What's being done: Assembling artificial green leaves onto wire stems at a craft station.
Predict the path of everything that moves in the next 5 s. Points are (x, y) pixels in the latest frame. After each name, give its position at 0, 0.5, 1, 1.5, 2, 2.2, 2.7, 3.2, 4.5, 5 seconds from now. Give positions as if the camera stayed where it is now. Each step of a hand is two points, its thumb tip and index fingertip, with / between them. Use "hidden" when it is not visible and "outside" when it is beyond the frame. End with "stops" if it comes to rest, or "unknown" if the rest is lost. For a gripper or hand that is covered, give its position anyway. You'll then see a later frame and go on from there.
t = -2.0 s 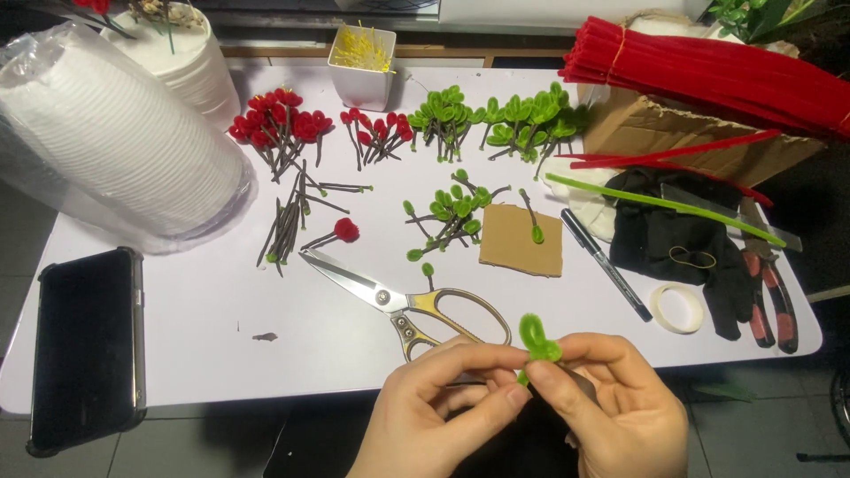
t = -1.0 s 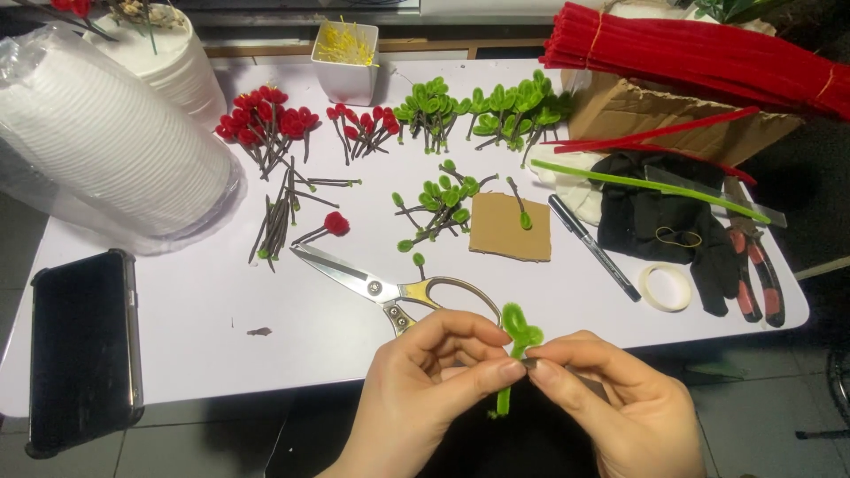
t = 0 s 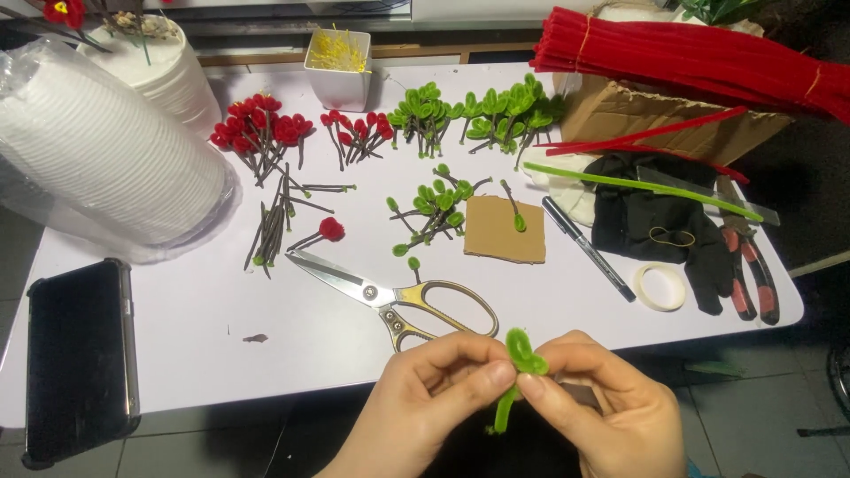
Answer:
green pipe-cleaner leaf sprig: (523, 361) (538, 373) (538, 373) (546, 348) (546, 350) (554, 367) (538, 401) (526, 364) (523, 355) (528, 375)
brown floral tape strip: (578, 394) (585, 402) (586, 391) (589, 396) (589, 390) (587, 398) (582, 419) (589, 402) (585, 416) (530, 400)
left hand: (509, 371)/(516, 373) (525, 395)/(527, 381) (522, 383)/(534, 389) (542, 378)/(535, 364) (534, 374)/(539, 381) (536, 385)/(550, 399) (540, 429)/(518, 385) (528, 373)/(516, 357) (531, 374)/(527, 364) (529, 370)/(541, 383)
right hand: (523, 383)/(524, 369) (529, 390)/(539, 383) (535, 391)/(532, 381) (545, 367)/(542, 373) (546, 380)/(539, 360) (552, 390)/(543, 362) (535, 411)/(528, 409) (532, 387)/(536, 379) (534, 380)/(534, 388) (540, 402)/(544, 412)

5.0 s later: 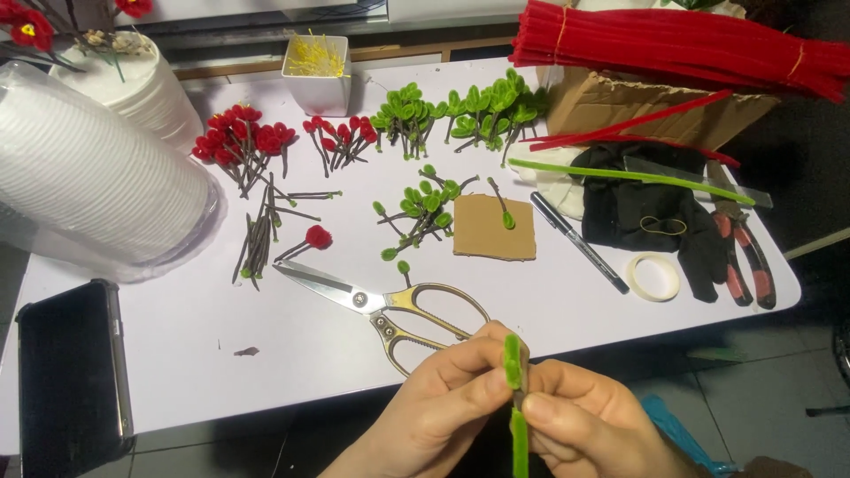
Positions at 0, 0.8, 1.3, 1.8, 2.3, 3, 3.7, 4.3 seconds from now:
green pipe-cleaner leaf sprig: (514, 374) (519, 442) (499, 377) (502, 426) (498, 423) (488, 363) (499, 378) (503, 408)
brown floral tape strip: (519, 398) (544, 418) (565, 435) hidden hidden (552, 438) hidden hidden
left hand: (510, 371)/(523, 383) (522, 452)/(523, 436) (516, 388)/(505, 377) (503, 449)/(504, 422) (500, 434)/(499, 416) (511, 381)/(491, 369) (508, 405)/(527, 381) (497, 420)/(502, 430)
right hand: (530, 400)/(534, 410) (527, 458)/(522, 447) (506, 405)/(502, 391) (529, 471)/(511, 444) (517, 445)/(503, 417) (507, 400)/(509, 379) (516, 420)/(504, 404) (503, 439)/(485, 418)

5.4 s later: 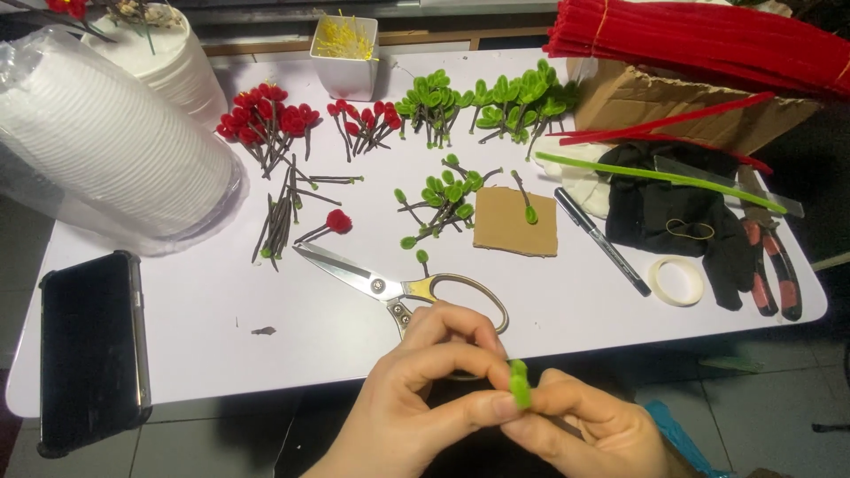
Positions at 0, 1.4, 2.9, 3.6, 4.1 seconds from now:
green pipe-cleaner leaf sprig: (519, 386) (505, 368) (506, 341) (525, 348) (507, 338)
brown floral tape strip: hidden (563, 419) (557, 397) hidden hidden
left hand: (515, 403)/(516, 391) (516, 395)/(500, 381) (514, 371)/(511, 375) (519, 384)/(516, 387) (526, 421)/(509, 387)
right hand: (510, 427)/(507, 415) (505, 412)/(506, 392) (524, 396)/(518, 372) (524, 404)/(543, 440) (528, 410)/(514, 417)

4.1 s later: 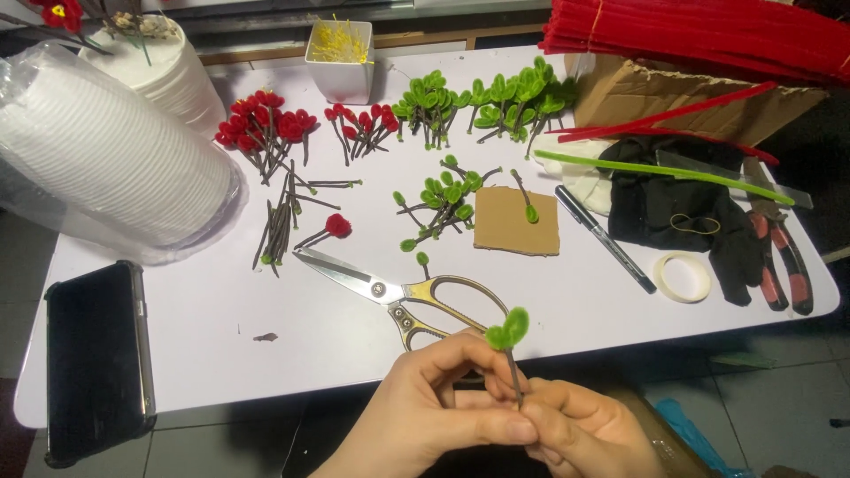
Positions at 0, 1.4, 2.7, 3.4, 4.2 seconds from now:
green pipe-cleaner leaf sprig: (509, 340) (490, 367) (507, 327) (536, 358) (551, 371)
left hand: (527, 426)/(510, 392) (528, 431)/(535, 413) (527, 399)/(509, 383) (526, 417)/(532, 415) (524, 421)/(533, 422)
right hand: (533, 413)/(519, 420) (531, 394)/(534, 402) (543, 396)/(546, 385) (567, 397)/(555, 376) (533, 422)/(548, 414)

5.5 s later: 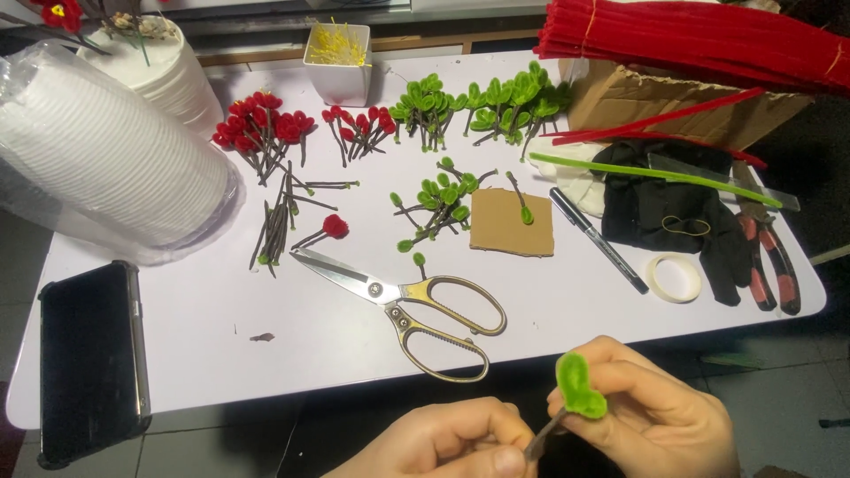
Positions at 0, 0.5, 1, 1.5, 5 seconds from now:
green pipe-cleaner leaf sprig: (575, 398) (594, 415) (581, 373) (589, 382) (572, 401)
left hand: (521, 458)/(527, 470) (516, 441)/(517, 464) (532, 432)/(532, 435) (521, 426)/(521, 462) (552, 446)/(560, 459)
right hand: (558, 415)/(556, 407) (544, 444)/(532, 418) (542, 415)/(554, 406) (551, 431)/(542, 405) (555, 444)/(547, 418)

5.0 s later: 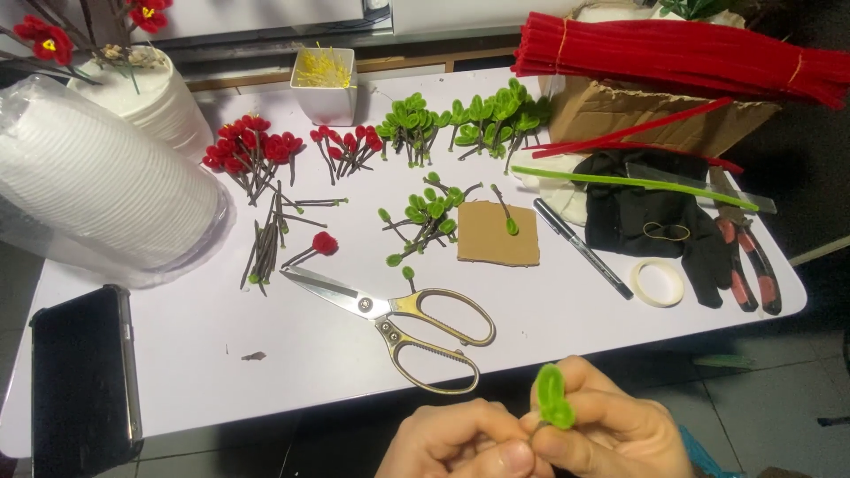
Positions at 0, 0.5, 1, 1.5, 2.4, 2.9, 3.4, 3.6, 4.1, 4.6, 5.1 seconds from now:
green pipe-cleaner leaf sprig: (551, 405) (555, 404) (489, 332) (411, 202) (392, 184) (403, 179) (399, 180) (398, 180) (398, 167) (403, 136) (408, 110)
right hand: (537, 447)/(529, 423) (535, 438)/(551, 386) (520, 365)/(498, 342) (526, 269)/(520, 255) (404, 198)/(403, 189) (414, 202)/(411, 187) (409, 198)/(407, 185) (410, 200)/(408, 186) (410, 187)/(411, 159) (416, 167)/(413, 148) (425, 156)/(414, 144)

